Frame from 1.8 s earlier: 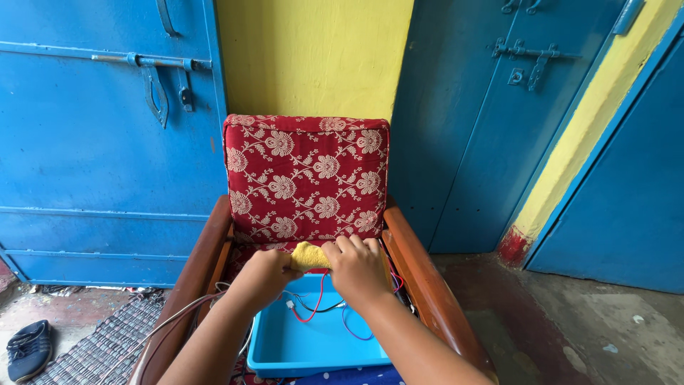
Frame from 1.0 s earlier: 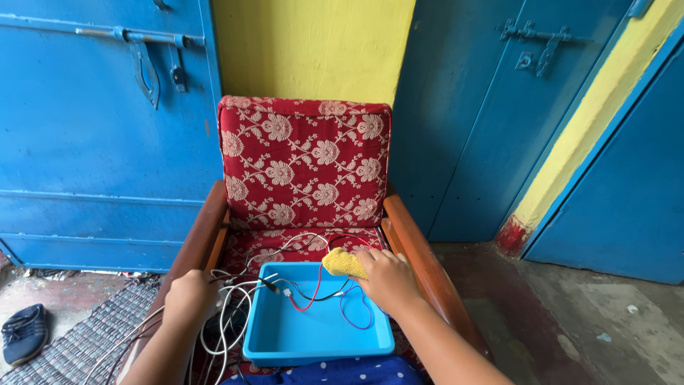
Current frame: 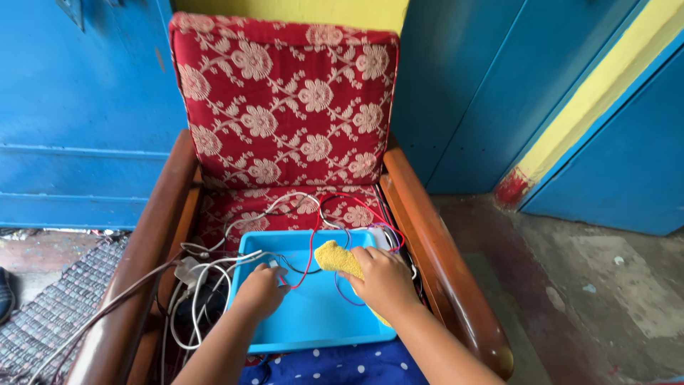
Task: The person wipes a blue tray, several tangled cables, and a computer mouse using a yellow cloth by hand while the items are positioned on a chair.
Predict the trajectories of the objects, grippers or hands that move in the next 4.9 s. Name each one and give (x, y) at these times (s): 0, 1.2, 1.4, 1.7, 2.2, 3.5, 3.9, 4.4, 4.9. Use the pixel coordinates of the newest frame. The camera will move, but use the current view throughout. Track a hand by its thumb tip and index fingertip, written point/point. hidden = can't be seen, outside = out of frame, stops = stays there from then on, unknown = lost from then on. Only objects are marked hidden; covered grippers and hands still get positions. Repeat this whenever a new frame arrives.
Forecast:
yellow cloth: (338, 260) (318, 257) (331, 243) (287, 252) (323, 251) (284, 275) (318, 245) (293, 262) (346, 236)
red cable: (310, 255) (287, 273) (291, 250) (428, 306) (249, 270) (231, 286) (234, 280) (235, 269) (225, 261)
left hand: (285, 290)/(284, 271) (286, 271)/(285, 275) (276, 257)/(279, 263) (280, 252)/(283, 244) (204, 267)/(207, 262) (195, 287)/(203, 272) (185, 286)/(185, 257) (218, 266)/(221, 253) (175, 280)/(170, 256)
right hand: (339, 277)/(357, 261) (343, 271)/(340, 246) (344, 262)/(352, 234) (296, 280)/(297, 229) (360, 251)/(343, 230) (324, 269)/(311, 258) (358, 243)/(341, 229) (334, 247)/(317, 236) (384, 232)/(370, 223)

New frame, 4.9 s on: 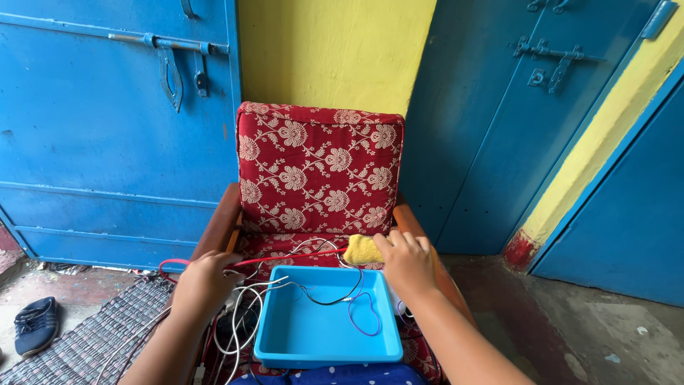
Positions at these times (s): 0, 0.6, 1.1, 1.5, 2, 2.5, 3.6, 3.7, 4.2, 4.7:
yellow cloth: (362, 250) (362, 253) (327, 255) (328, 261) (357, 259) (365, 254) (336, 272) (335, 271) (343, 268) (333, 247)
red cable: (283, 257) (284, 240) (290, 317) (286, 323) (247, 243) (233, 297) (267, 319) stops
left hand: (243, 274)/(241, 259) (272, 272)/(235, 210) (307, 261)/(315, 246) (290, 255)/(292, 254) (210, 255)/(208, 254) (193, 273)/(190, 274) (244, 276)/(247, 276) (240, 283)/(244, 279) (257, 243)/(257, 244) (319, 265)/(324, 260)
right hand: (389, 248)/(379, 242) (389, 252)/(378, 246) (352, 248)/(343, 242) (355, 253)/(344, 246) (387, 259)/(376, 248) (378, 267)/(383, 250) (343, 282)/(349, 270) (342, 281)/(348, 270) (338, 267)/(349, 258) (331, 234)/(333, 230)

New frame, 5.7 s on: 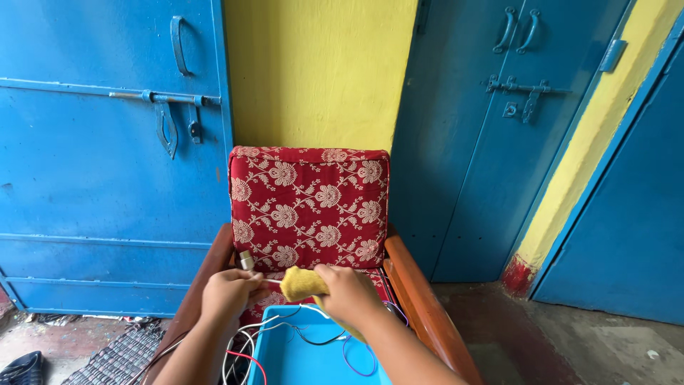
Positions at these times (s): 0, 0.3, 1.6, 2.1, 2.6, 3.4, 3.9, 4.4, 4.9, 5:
yellow cloth: (302, 284) (329, 295) (310, 279) (301, 284) (370, 280) (315, 260) (350, 267) (346, 242) (327, 255) (321, 256)
white USB cable: (271, 281) (272, 295) (284, 329) (276, 340) (290, 285) (288, 270) (292, 264) (286, 258) (293, 276) (293, 293)
left hand: (258, 274)/(261, 279) (224, 291)/(227, 295) (293, 285)/(297, 271) (288, 291)/(297, 289) (221, 298)/(222, 295) (299, 270)/(303, 270) (237, 268)/(247, 262) (252, 271)/(248, 248) (254, 278)/(262, 250) (233, 270)/(243, 239)
right hand: (315, 293)/(317, 278) (350, 298)/(347, 284) (336, 284)/(328, 271) (333, 280)/(321, 270) (396, 277)/(384, 265) (344, 258)/(332, 249) (378, 264)/(365, 253) (363, 256)/(359, 236) (349, 265)/(343, 247) (347, 266)/(339, 247)

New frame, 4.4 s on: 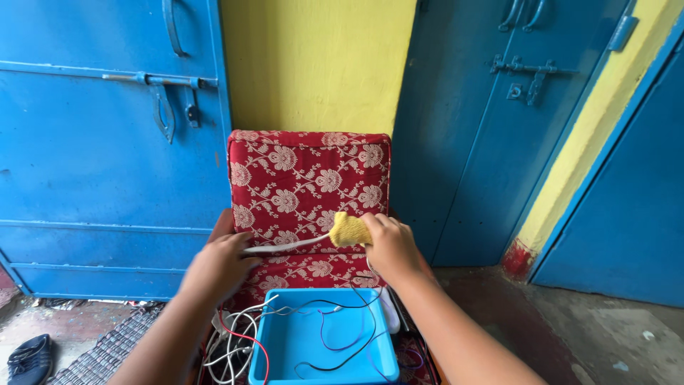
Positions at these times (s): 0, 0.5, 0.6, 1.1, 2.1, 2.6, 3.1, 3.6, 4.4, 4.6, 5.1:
yellow cloth: (349, 230) (330, 243) (323, 244) (294, 249) (356, 264) (344, 268) (353, 283) (354, 280) (343, 277) (344, 277) (333, 238)
white USB cable: (289, 246) (295, 264) (296, 281) (258, 301) (206, 255) (243, 251) (242, 270) (205, 286) stops
black cable: hidden hidden hidden hidden (304, 283) (304, 283) (304, 283) (304, 283) (310, 282) (313, 271) (318, 240)
left hand: (254, 259)/(249, 236) (256, 266)/(264, 238) (235, 258)/(245, 227) (284, 255)/(292, 262) (179, 240)/(185, 243) (225, 243)/(219, 258) (243, 263)/(241, 259) (280, 291)/(284, 294) (294, 315)/(286, 309) (298, 295)/(294, 296) (311, 257)/(327, 251)
right hand: (366, 244)/(362, 223) (352, 253)/(346, 234) (350, 253)/(342, 234) (323, 254)/(314, 240) (371, 278)/(375, 261) (349, 282)/(361, 266) (352, 293)/(364, 282) (350, 287)/(361, 275) (343, 288)/(353, 273) (343, 289)/(354, 274) (334, 248)/(340, 224)

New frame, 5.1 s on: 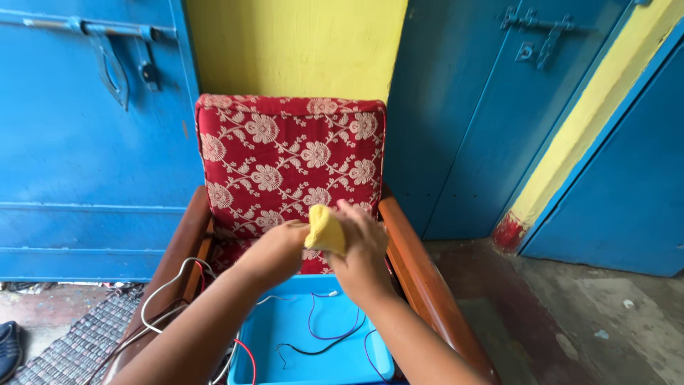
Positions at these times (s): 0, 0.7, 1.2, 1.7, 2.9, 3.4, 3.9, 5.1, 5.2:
yellow cloth: (325, 231) (349, 234) (370, 226) (295, 249) (296, 262) (369, 235) (375, 243) (419, 240) (425, 233)
black cable: (306, 235) (292, 252) (288, 252) (267, 263) (272, 263) (296, 249) (295, 240) (291, 238) (273, 226)
left hand: (298, 249)/(317, 243) (256, 269)/(258, 266) (225, 240)/(224, 240) (272, 254)/(275, 251) (262, 270)/(268, 266) (238, 289)/(239, 248) (231, 247)/(233, 243) (167, 236)/(169, 238) (168, 237)/(167, 240)
right hand: (327, 244)/(334, 214) (376, 256)/(371, 226) (366, 239)/(377, 215) (299, 264)/(303, 241) (333, 257)/(323, 248) (401, 240)/(391, 229) (403, 247)/(393, 229) (434, 250)/(440, 235) (435, 245)/(445, 230)

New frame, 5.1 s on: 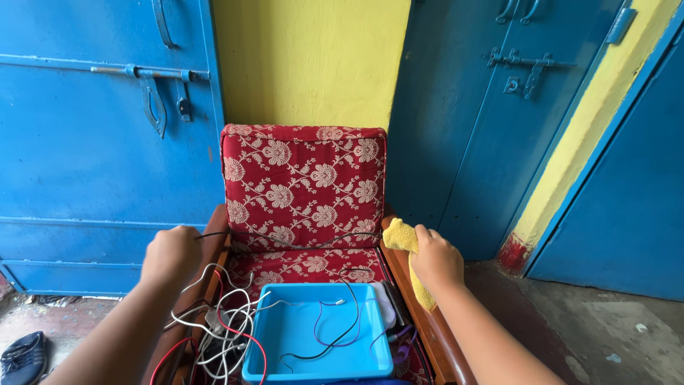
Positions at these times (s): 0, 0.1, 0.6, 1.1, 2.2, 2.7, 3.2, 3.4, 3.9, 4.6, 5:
yellow cloth: (404, 242) (409, 235) (402, 247) (373, 258) (361, 285) (346, 262) (296, 253) (297, 247) (382, 220) (320, 223) (366, 225)
black cable: (294, 240) (279, 232) (193, 220) (230, 246) (200, 285) (200, 285) hidden hidden hidden hidden hidden
thin purple cable: (324, 343) (324, 343) (324, 343) (324, 343) (325, 335) (363, 319) (342, 329) (337, 334) (290, 236) (300, 219) (288, 226)
left hand: (192, 239)/(192, 241) (192, 240)/(190, 243) (178, 232)/(176, 238) (224, 254)/(219, 236) (303, 325)/(312, 317) (322, 261)/(323, 256) (280, 253)/(286, 247) (269, 245)/(269, 245) (211, 246)/(206, 247) (297, 222)/(297, 219) (218, 232)/(220, 229)
right hand: (417, 250)/(422, 237) (418, 246)/(426, 233) (403, 252)/(416, 249) (373, 261)/(386, 254) (356, 287)/(364, 281) (337, 266)/(342, 254) (312, 258)/(305, 241) (319, 252)/(306, 232) (400, 229)/(391, 210) (348, 223)/(334, 206) (390, 229)/(376, 211)

